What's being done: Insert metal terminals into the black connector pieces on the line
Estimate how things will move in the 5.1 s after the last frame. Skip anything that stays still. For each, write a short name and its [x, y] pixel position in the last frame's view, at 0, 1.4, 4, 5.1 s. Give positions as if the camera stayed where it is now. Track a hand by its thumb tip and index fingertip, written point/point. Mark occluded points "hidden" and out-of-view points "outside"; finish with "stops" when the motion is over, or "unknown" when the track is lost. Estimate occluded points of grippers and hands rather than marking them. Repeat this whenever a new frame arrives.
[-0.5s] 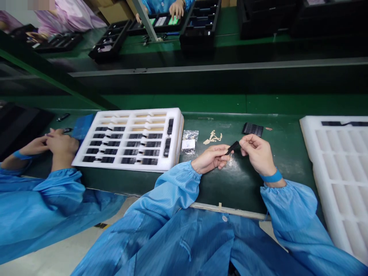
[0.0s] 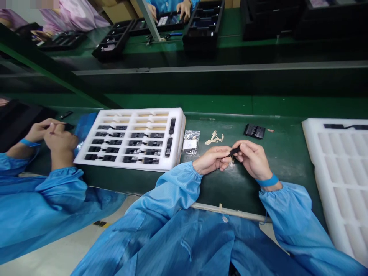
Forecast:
left hand: [231, 152]/[233, 155] [232, 152]/[238, 155] [230, 146]/[233, 148] [229, 144]/[231, 142]
right hand: [240, 145]/[234, 147] [244, 142]/[235, 144] [273, 129]/[270, 127] [237, 149]/[236, 143]

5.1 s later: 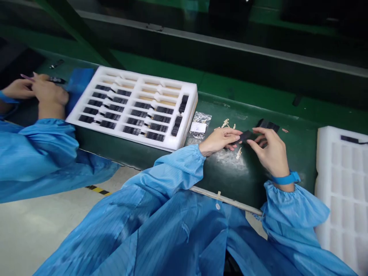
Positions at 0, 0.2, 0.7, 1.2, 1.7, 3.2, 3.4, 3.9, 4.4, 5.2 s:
flat black connector piece: [246, 136] [238, 130] [233, 128] [232, 132] [233, 134] [234, 135] [234, 137] [222, 120] [238, 138] [240, 138]
small metal terminal with tan backing: [239, 153] [239, 152] [246, 137] [240, 142] [240, 139] [241, 139] [241, 141] [233, 134] [247, 138] [245, 139]
left hand: [242, 136]/[243, 134] [236, 130]/[238, 129] [238, 132]/[236, 132] [240, 136]/[232, 139] [240, 136]/[236, 139] [238, 139]/[236, 139] [237, 141]/[235, 142] [230, 122]/[229, 122] [238, 140]/[238, 136] [238, 143]/[242, 140]
right hand: [249, 142]/[249, 135] [240, 152]/[242, 146] [246, 142]/[251, 143] [240, 143]/[240, 144] [241, 140]/[241, 140] [243, 140]/[242, 141] [244, 142]/[242, 143] [237, 136]/[235, 138] [249, 135]/[244, 144] [243, 140]/[245, 141]

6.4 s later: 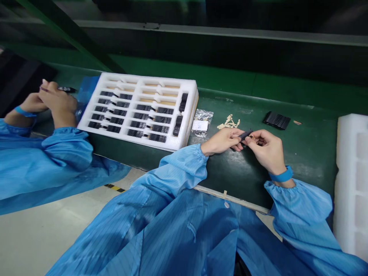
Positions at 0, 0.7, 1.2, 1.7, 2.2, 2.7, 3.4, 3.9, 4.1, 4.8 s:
left hand: [243, 141]/[249, 137] [244, 141]/[249, 137] [245, 142]/[247, 138] [242, 135]/[244, 133] [245, 141]/[244, 137] [247, 143]/[245, 139] [243, 142]/[247, 136] [250, 139]/[246, 135] stops
right hand: [246, 139]/[248, 140] [247, 139]/[248, 141] [247, 139]/[249, 141] [261, 134]/[261, 135] [251, 136]/[252, 138] [252, 138]/[254, 140] [252, 137]/[254, 139] [255, 134]/[257, 135] stops

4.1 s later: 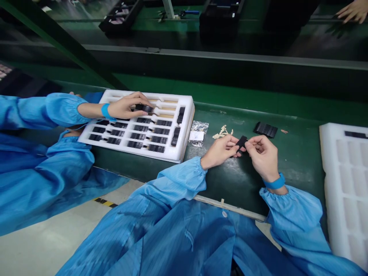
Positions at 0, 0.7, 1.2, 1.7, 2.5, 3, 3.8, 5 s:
flat black connector piece: [241, 143] [241, 144] [241, 145] [242, 144] [244, 146] [244, 145] [244, 151] [241, 145]
right hand: [245, 143]/[248, 143] [247, 142]/[249, 143] [247, 144]/[248, 143] [251, 142]/[252, 142] [252, 140]/[254, 143] [251, 139]/[253, 143] [252, 142]/[244, 148] [247, 141]/[246, 139]

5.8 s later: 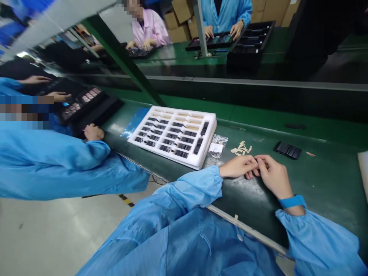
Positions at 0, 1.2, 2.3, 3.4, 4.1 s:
clear plastic bag with white label: [217, 146] [241, 164] [240, 158] [244, 163] [240, 160]
bunch of small metal terminals: hidden hidden [250, 163] [249, 171] [257, 167]
left hand: [259, 165]/[256, 168] [228, 169]/[231, 166] [237, 159]/[233, 150] [246, 159]/[238, 156] [233, 156]/[227, 153]
right hand: [258, 160]/[255, 160] [255, 162]/[252, 163] [255, 162]/[253, 159] [250, 168]/[249, 162] [259, 164]/[259, 163]

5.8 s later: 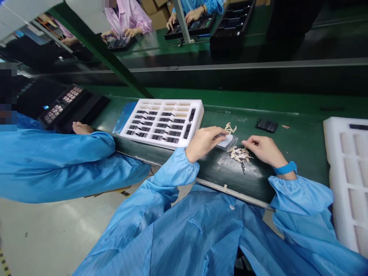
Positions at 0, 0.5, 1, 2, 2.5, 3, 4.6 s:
clear plastic bag with white label: [228, 143] [230, 135] [234, 140] [218, 137] [212, 142] [224, 142] hidden
left hand: [227, 138]/[228, 135] [223, 131]/[221, 128] [226, 143]/[226, 133] [213, 140]/[212, 136] [208, 144]/[208, 140] [217, 145]/[218, 139] [238, 137]/[241, 138]
right hand: [242, 142]/[248, 148] [241, 139]/[244, 137] [240, 140]/[236, 139] [242, 142]/[241, 142] [247, 161]/[245, 164] [254, 155]/[252, 157] unknown

